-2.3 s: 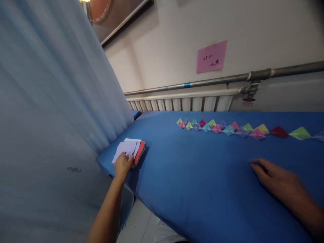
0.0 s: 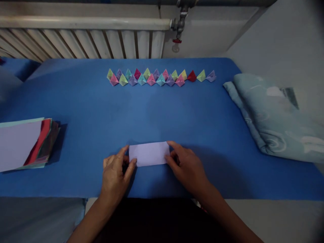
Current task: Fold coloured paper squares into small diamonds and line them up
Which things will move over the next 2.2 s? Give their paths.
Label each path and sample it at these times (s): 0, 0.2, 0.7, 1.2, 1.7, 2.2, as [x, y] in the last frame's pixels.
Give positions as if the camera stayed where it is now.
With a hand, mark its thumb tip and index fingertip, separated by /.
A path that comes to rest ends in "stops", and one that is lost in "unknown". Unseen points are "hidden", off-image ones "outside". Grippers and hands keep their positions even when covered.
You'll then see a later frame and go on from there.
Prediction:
lavender paper sheet: [149, 154] [149, 154] [149, 154] [149, 154] [151, 157] [149, 161]
left hand: [135, 159]/[128, 146] [134, 158]/[130, 147] [151, 178]/[154, 163] [147, 175]/[147, 166] [148, 175]/[149, 167] [149, 176]/[154, 173]
right hand: [169, 154]/[165, 143] [169, 155]/[164, 148] [169, 156]/[163, 152] [168, 153]/[159, 141] [167, 158]/[160, 146] [173, 161]/[169, 153]

